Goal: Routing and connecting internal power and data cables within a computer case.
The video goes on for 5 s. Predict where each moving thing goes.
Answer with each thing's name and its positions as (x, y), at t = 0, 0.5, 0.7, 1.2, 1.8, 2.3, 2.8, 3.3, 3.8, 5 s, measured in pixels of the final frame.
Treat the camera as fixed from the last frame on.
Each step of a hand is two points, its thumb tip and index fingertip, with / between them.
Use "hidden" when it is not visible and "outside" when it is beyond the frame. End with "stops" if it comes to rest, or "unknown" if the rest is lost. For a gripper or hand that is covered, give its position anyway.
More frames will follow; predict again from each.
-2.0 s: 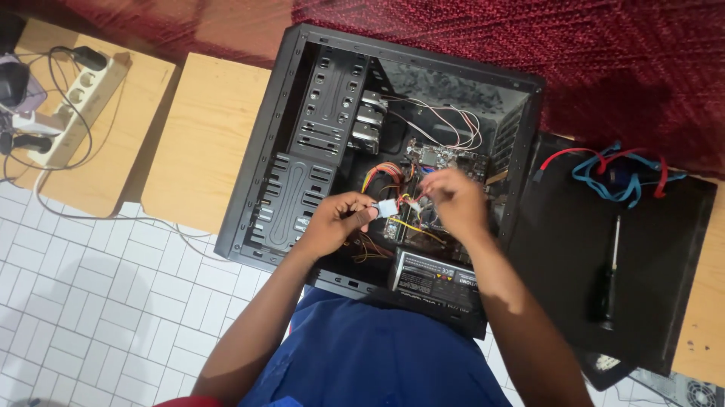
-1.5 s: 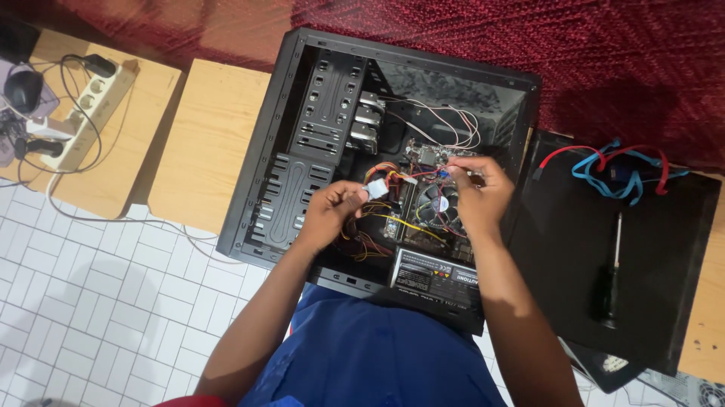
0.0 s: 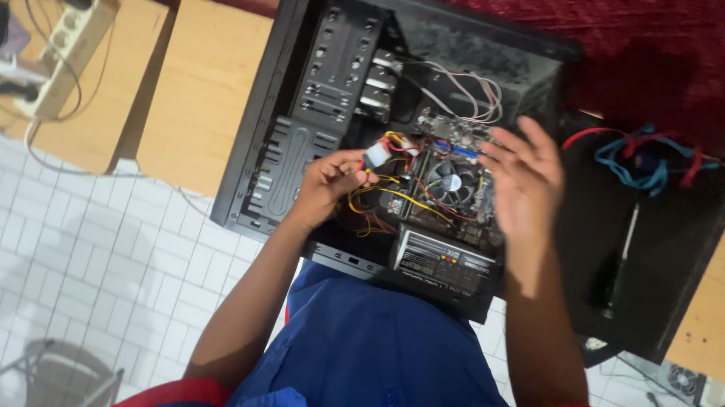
multicolored power cable bundle with connectors: (375, 161) (357, 138) (361, 140) (396, 161) (396, 152) (383, 149) (403, 174) (390, 178) (378, 173) (401, 174)
left hand: (368, 175)/(372, 153) (347, 156)/(342, 128) (357, 162)/(349, 132) (380, 158)/(384, 132) (380, 173)/(383, 130) (368, 162)/(357, 118) (391, 220)/(389, 187) (390, 213)/(382, 188) (361, 169)/(360, 143) (363, 189)/(381, 157)
right hand: (504, 157)/(525, 122) (429, 213)/(432, 168) (432, 183)/(431, 167) (381, 229)/(384, 206) (382, 200)/(384, 198) (404, 192)/(396, 200) (414, 171)/(399, 180) (398, 178)/(390, 196) (414, 136)/(408, 114) (407, 145)/(393, 136)

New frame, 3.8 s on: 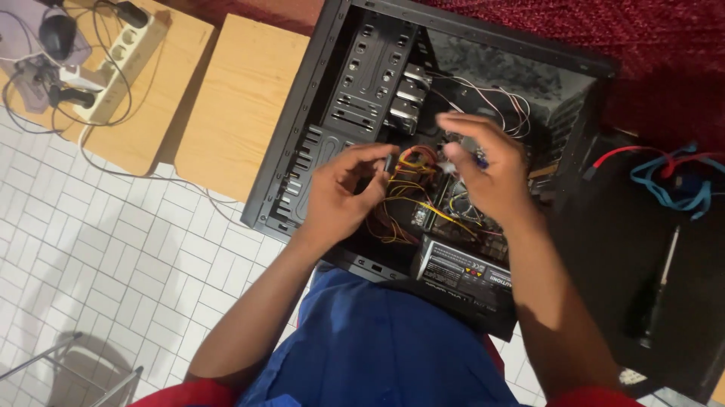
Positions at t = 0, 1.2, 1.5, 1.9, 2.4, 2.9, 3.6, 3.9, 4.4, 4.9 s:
multicolored power cable bundle with connectors: (408, 179) (427, 182) (431, 177) (410, 200) (410, 192) (409, 189) (395, 201) (403, 197) (389, 207) (386, 224)
left hand: (391, 174)/(391, 148) (389, 196)/(407, 165) (404, 232)/(405, 184) (416, 248)/(405, 209) (412, 253)/(405, 208) (408, 250)/(407, 210) (406, 227)/(408, 217) (407, 242)/(410, 232) (390, 242)/(413, 228) (327, 193)/(324, 159)
right hand: (444, 144)/(439, 122) (436, 152)/(422, 144) (448, 138)/(437, 132) (392, 170)/(390, 162) (401, 149)/(394, 138) (411, 141)/(393, 139) (382, 167)/(386, 157) (387, 166)/(385, 154) (380, 194)/(377, 188) (374, 210)/(374, 209)

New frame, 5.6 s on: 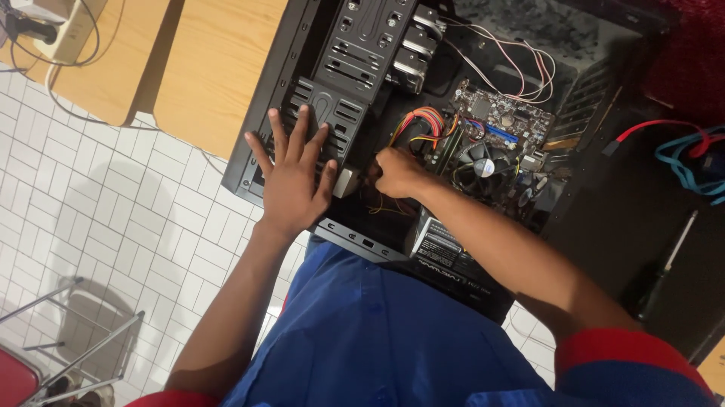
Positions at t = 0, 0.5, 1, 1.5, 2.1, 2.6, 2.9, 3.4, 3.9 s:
left hand: (337, 162)/(329, 125) (334, 159)/(328, 123) (332, 158)/(328, 123) (330, 157)/(327, 123) (346, 171)/(327, 123) (349, 168)/(325, 123) (316, 128)/(299, 90) (278, 121)/(295, 94) (280, 121)/(297, 92)
right hand: (375, 181)/(376, 179) (371, 183)/(373, 178) (374, 181)/(371, 179) (373, 179)/(375, 175) (375, 175)/(372, 177) (383, 169)/(377, 172) (374, 184)/(372, 179) (367, 183)/(369, 179) (371, 177)/(371, 178)

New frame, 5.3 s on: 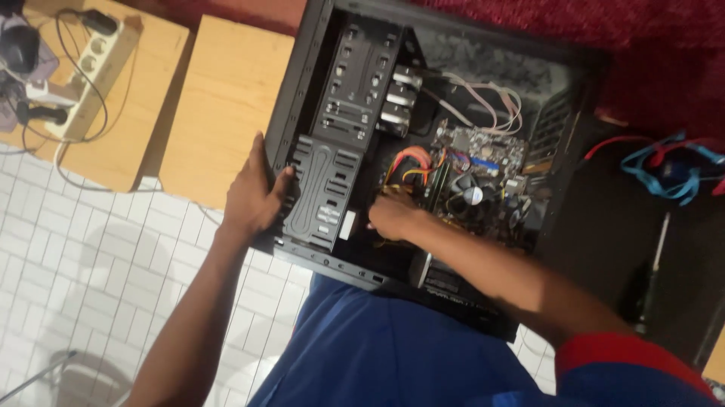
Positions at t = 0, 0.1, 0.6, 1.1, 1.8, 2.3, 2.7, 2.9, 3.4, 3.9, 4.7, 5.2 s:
multicolored power cable bundle with connectors: (387, 240) (391, 237) (389, 236) (399, 218) (399, 218) (399, 218) (391, 229) (391, 231) (393, 236) (387, 222) (390, 205) (378, 228)
left hand: (291, 169)/(260, 134) (289, 171)/(258, 134) (288, 175)/(260, 139) (282, 187)/(272, 174) (388, 215)/(390, 198) (367, 185)/(403, 167) (276, 190)/(270, 154) (276, 188)/(271, 153) stops
right hand: (364, 228)/(378, 223) (369, 221)/(379, 222) (378, 217)/(378, 224) (540, 170)/(552, 154) (533, 193)/(573, 149) (521, 175)/(529, 156) (374, 212)/(382, 208) (378, 212)/(379, 200) (375, 222)/(378, 227) (386, 203)/(385, 190) (429, 191)/(410, 178) (379, 205)/(373, 204)

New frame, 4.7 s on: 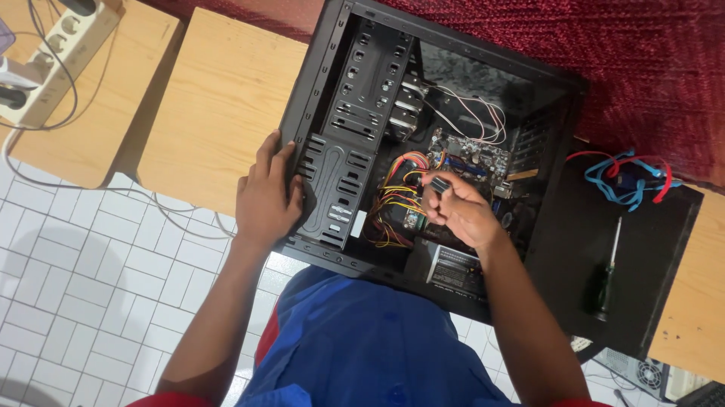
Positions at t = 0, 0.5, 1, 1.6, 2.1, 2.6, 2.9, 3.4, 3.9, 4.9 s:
multicolored power cable bundle with connectors: (406, 203) (385, 226) (383, 236) (384, 236) (384, 235) (385, 233) (385, 234) (388, 237) stops
right hand: (444, 190)/(423, 178) (387, 204)/(379, 204) (369, 226)/(374, 230) (377, 223)/(379, 231) (378, 224)/(377, 226) (380, 224)/(378, 223) (373, 219)/(369, 220) (371, 221)/(366, 226) (372, 220)/(368, 228) (375, 220)/(371, 217)

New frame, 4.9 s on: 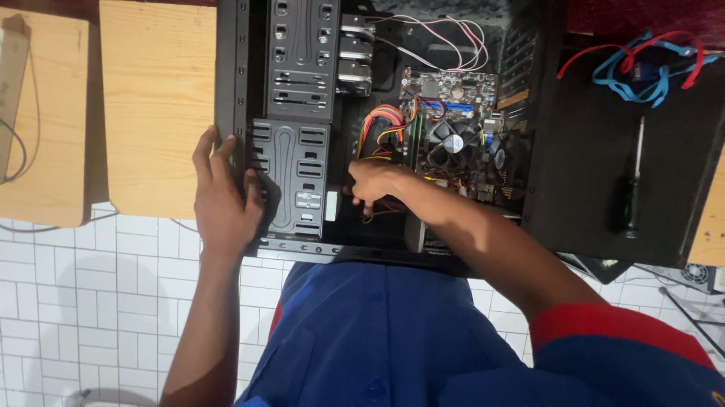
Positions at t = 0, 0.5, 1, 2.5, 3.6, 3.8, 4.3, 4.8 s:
multicolored power cable bundle with connectors: (379, 208) (380, 207) (379, 204) (376, 205) (377, 207) (381, 175) (407, 179) (389, 172)
left hand: (249, 172)/(233, 139) (258, 166)/(226, 151) (255, 171)/(241, 142) (249, 171)/(242, 142) (249, 180)/(263, 167) stops
right hand: (358, 194)/(355, 190) (359, 194)/(356, 181) (354, 189)/(366, 182) (358, 196)/(367, 186) (352, 193)/(364, 188) (341, 194)/(361, 188) (360, 191)/(362, 177) (350, 209)/(360, 205)

